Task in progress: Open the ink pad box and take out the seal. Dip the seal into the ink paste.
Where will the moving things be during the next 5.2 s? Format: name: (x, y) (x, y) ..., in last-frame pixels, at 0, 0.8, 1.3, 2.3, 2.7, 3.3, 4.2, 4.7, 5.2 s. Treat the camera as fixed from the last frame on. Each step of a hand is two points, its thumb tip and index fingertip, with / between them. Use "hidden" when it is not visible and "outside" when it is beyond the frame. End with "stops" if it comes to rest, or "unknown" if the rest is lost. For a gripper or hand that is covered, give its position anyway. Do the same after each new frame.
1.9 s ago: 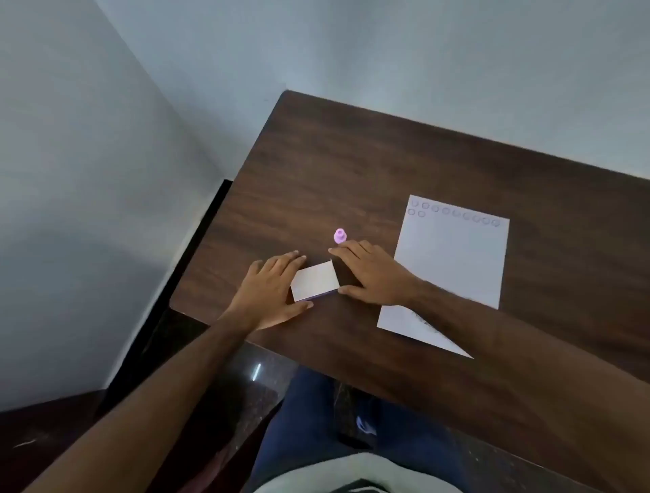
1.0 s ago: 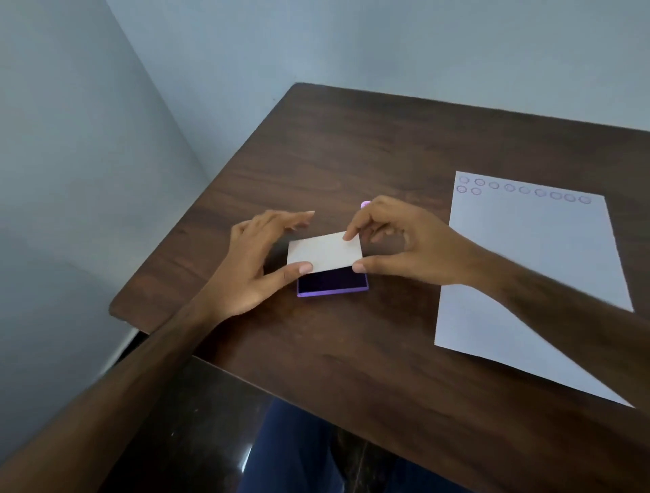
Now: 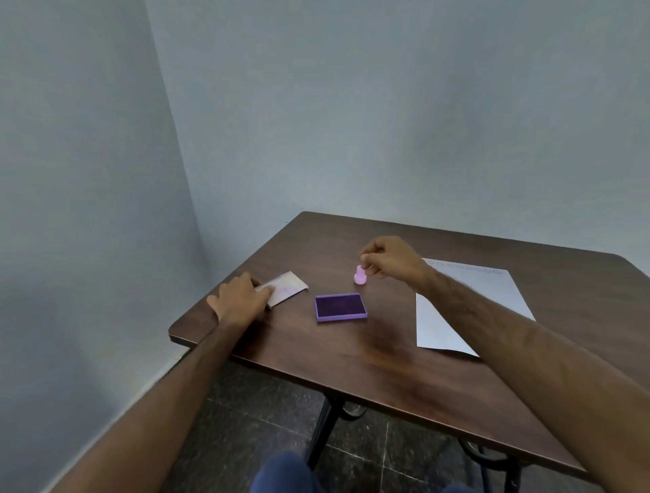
small pink seal stamp: (361, 273) (355, 271) (341, 278) (349, 291) (354, 301) (353, 301) (353, 293) (350, 302) (350, 302)
round pink seal cap: (361, 281) (349, 272) (333, 278) (323, 284) stops
left hand: (269, 284)/(261, 289) (326, 269)/(329, 262) (337, 280)/(334, 267) (333, 283)/(332, 273) (338, 317)/(331, 276) stops
right hand: (367, 258)/(363, 259) (356, 269)/(356, 266) (342, 278)/(340, 270) (349, 284)/(348, 281) (352, 300)/(353, 296) (352, 303)/(352, 299) (349, 292)/(355, 289) (352, 301)/(353, 300) (350, 303)/(355, 299)

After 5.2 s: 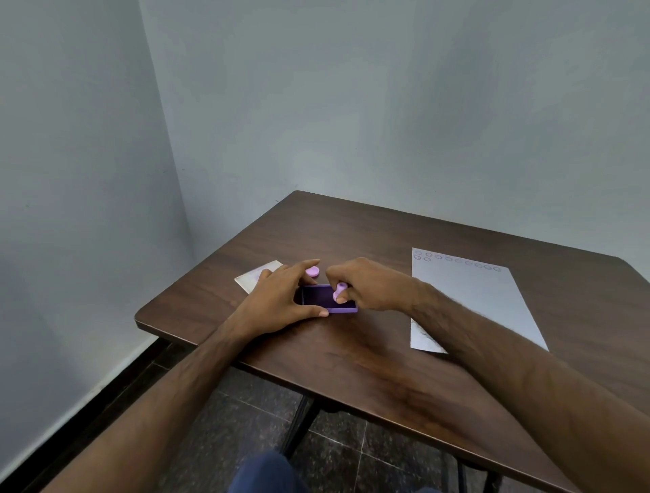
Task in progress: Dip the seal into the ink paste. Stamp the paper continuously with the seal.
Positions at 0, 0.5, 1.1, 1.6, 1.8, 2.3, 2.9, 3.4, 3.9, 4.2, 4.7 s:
small pink seal stamp: (340, 293) (348, 285) (468, 281) (540, 327) (533, 321) (453, 324) (444, 332) stops
white paper sheet with stamp marks: (470, 303) (470, 303) (470, 303) (517, 372) (532, 383) stops
left hand: (326, 310)/(318, 260) (328, 309)/(320, 261) (399, 308)/(405, 288) (420, 328)/(426, 319) (428, 342)/(434, 338) (418, 329)/(426, 320) (417, 328)/(424, 322) (418, 328)/(425, 321) (417, 332)/(424, 323) (418, 331)/(426, 319) (417, 330)/(429, 319)
right hand: (340, 296)/(346, 292) (340, 287)/(352, 284) (472, 275)/(462, 286) (541, 324)/(530, 333) (536, 321)/(524, 329) (444, 326)/(456, 326) (435, 331)/(445, 330) stops

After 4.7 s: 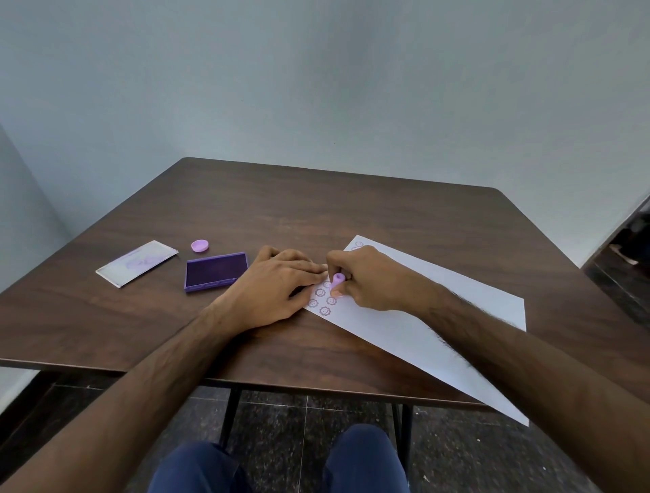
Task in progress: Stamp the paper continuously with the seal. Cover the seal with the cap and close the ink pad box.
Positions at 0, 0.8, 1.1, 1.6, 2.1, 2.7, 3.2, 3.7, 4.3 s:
small pink seal stamp: (337, 282) (338, 282) (338, 282) (358, 263) (357, 236) (356, 219) (300, 220) (311, 225) (308, 236)
round pink seal cap: (200, 246) (200, 246) (200, 246) (200, 246) (200, 246) (199, 243) (235, 225) (287, 227) (295, 236)
white paper sheet with stamp marks: (418, 307) (418, 307) (418, 307) (418, 307) (396, 304) (378, 289) stops
left hand: (313, 286)/(327, 272) (313, 287)/(326, 274) (311, 286)/(327, 272) (310, 282)/(327, 270) (264, 236)/(272, 228) (200, 240)/(206, 234) (247, 232)/(243, 225) (293, 238)/(287, 220) (304, 245)/(291, 226)
right hand: (333, 287)/(339, 280) (331, 289)/(338, 279) (332, 286)/(338, 278) (352, 265)/(355, 266) (353, 228)/(356, 240) (355, 211)/(359, 217) (301, 216)/(292, 219) (313, 222)/(306, 222) (303, 233)/(310, 234)

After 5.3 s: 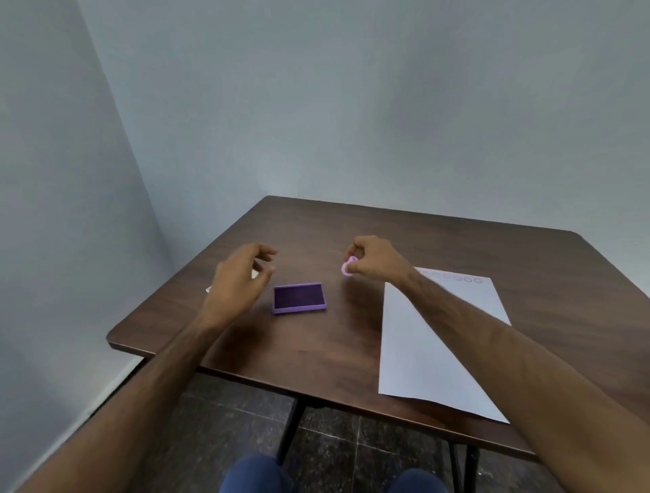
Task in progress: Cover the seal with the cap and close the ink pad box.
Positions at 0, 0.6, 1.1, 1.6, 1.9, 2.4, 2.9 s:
white ink pad lid: (230, 282) (231, 284) (242, 271) (295, 258) (296, 270) (297, 278) (299, 290)
left hand: (274, 266)/(275, 253) (229, 295)/(209, 280) (234, 297)/(219, 256) (271, 263)/(267, 240) (271, 272)/(273, 269) (272, 283)/(275, 279) (275, 298)/(279, 291)
right hand: (347, 270)/(350, 264) (279, 255)/(277, 246) (273, 258)/(270, 255) (321, 255)/(323, 251) (321, 263)/(324, 259) (323, 275)/(321, 280) (331, 301)/(314, 288)

